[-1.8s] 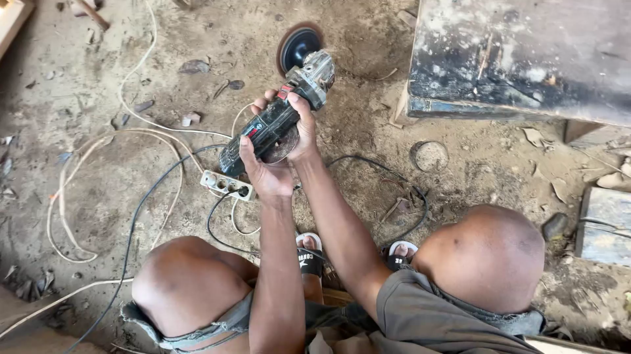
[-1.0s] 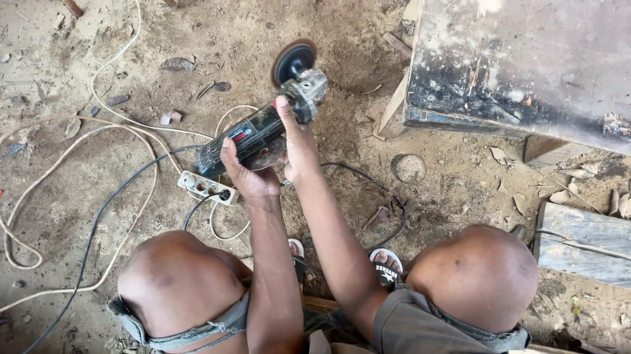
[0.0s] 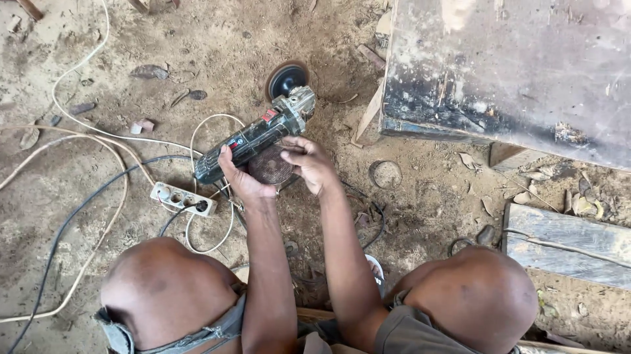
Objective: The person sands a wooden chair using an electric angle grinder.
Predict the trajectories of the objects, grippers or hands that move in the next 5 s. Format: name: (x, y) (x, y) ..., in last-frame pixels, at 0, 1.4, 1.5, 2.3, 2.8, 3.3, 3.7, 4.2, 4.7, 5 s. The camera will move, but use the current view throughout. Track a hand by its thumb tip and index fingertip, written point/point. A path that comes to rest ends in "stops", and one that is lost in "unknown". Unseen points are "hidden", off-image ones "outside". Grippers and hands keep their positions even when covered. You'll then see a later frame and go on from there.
black angle grinder: (258, 135) (257, 130) (261, 132) (252, 146) (258, 151) (258, 150) (261, 153) (263, 154) (268, 154) (271, 152)
brown sandpaper disc: (270, 165) (340, 153) (333, 135) (294, 94) (296, 174) (283, 173) (303, 165) (319, 123) (306, 105) (306, 102)
left hand: (222, 150)/(232, 143) (238, 128)/(249, 131) (241, 129)/(253, 133) (240, 139)/(250, 143) (248, 147)/(252, 147) (252, 146)/(249, 141) (249, 154)/(251, 150) (249, 154)/(252, 152) (255, 152)/(258, 152) (258, 153)/(259, 151)
right hand: (282, 154)/(284, 139) (364, 131)/(343, 141) (341, 114)/(334, 124) (295, 91)/(313, 77) (272, 125)/(307, 127) (269, 127)/(292, 134) (308, 114)/(299, 141) (320, 109)/(331, 110) (314, 95)/(323, 89) (315, 90)/(324, 87)

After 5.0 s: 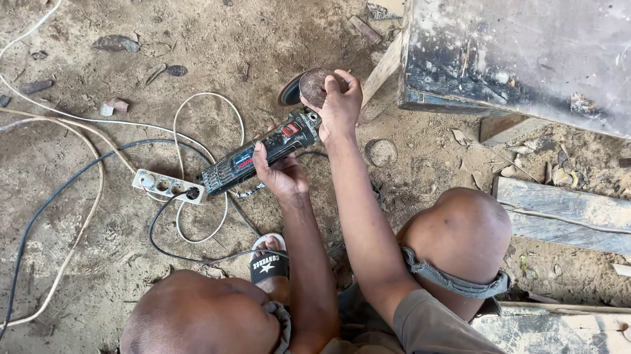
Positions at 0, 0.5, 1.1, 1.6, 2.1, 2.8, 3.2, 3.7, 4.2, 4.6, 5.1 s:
black angle grinder: (272, 146) (273, 146) (275, 147) (276, 149) (277, 148) (275, 147) (271, 150) (270, 142) (266, 134) stops
brown sandpaper disc: (318, 88) (327, 86) (332, 93) (333, 96) (333, 96) (332, 93) (327, 98) (326, 92) (325, 80) stops
left hand: (258, 146)/(257, 143) (261, 144)/(260, 137) (261, 145)/(262, 138) (262, 143)/(261, 137) (261, 142)/(263, 137) (260, 142)/(264, 139) (257, 144)/(259, 142) (254, 137)/(258, 136) stops
right hand: (332, 75)/(340, 71) (343, 75)/(354, 70) (344, 95)/(357, 87) (344, 96)/(358, 88) (344, 95)/(358, 88) (343, 93)/(357, 84) (337, 98)/(351, 90) (337, 92)/(351, 83) (335, 81)/(351, 71) stops

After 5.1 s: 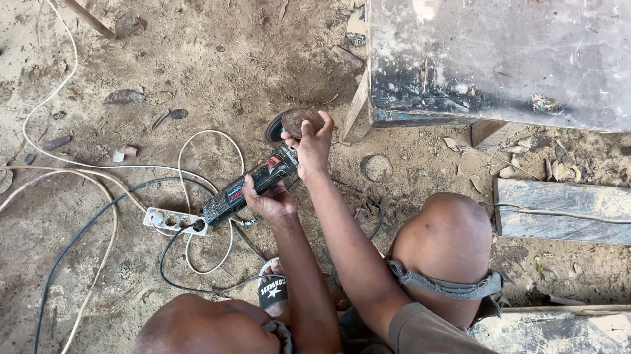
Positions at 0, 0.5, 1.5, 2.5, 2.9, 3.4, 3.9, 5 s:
brown sandpaper disc: (302, 123) (302, 124) (301, 124) (301, 125) (299, 124) (301, 124) (301, 124) (323, 117)
right hand: (311, 122)/(322, 110) (311, 122)/(323, 112) (311, 123)/(323, 112) (310, 123)/(321, 112) (307, 124)/(318, 112) (309, 123)/(320, 111) (311, 122)/(323, 113) (332, 117)/(346, 110)

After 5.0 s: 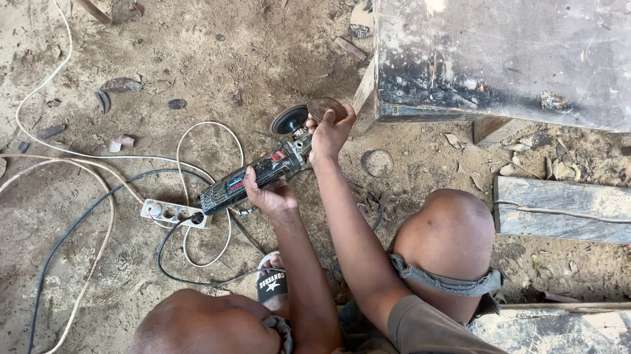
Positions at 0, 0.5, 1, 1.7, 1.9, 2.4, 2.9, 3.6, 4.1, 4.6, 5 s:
brown sandpaper disc: (326, 109) (323, 111) (321, 112) (320, 113) (319, 112) (318, 112) (317, 113) (315, 114) (323, 118) (319, 122) (317, 120)
right hand: (336, 109)/(350, 102) (332, 112)/(346, 107) (331, 113)/(343, 108) (328, 113)/(341, 109) (328, 113)/(339, 109) (326, 113)/(338, 108) (324, 115)/(334, 108) (323, 115)/(329, 110) (329, 121)/(331, 125) (325, 123)/(326, 127) (324, 122)/(323, 125)

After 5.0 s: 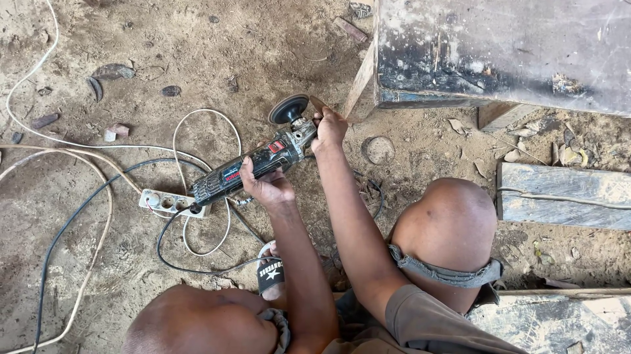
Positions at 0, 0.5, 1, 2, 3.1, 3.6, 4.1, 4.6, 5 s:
brown sandpaper disc: (319, 104) (318, 105) (318, 106) (321, 108) (321, 110) (319, 111) (319, 111) (316, 115) (315, 118)
right hand: (327, 107)/(326, 110) (325, 107)/(322, 109) (324, 108)/(322, 111) (327, 110)/(329, 115) (328, 118)/(327, 118) (327, 118)/(329, 120) (329, 111)/(329, 111) (321, 113)/(324, 119) (318, 113)/(319, 121)

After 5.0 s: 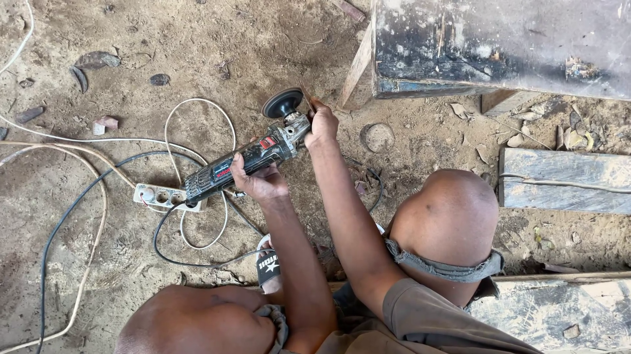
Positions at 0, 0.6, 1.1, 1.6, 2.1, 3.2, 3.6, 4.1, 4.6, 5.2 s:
brown sandpaper disc: (310, 101) (310, 106) (311, 108) (313, 116) (311, 117) (309, 118) (309, 116) (307, 114) (308, 103) (307, 109)
right hand: (313, 96)/(314, 105) (311, 101)/(315, 109) (312, 100)/(313, 108) (315, 108)/(317, 112) (313, 109)/(312, 114) (315, 115)/(311, 117) (311, 113)/(307, 114) (309, 109)/(308, 112) stops

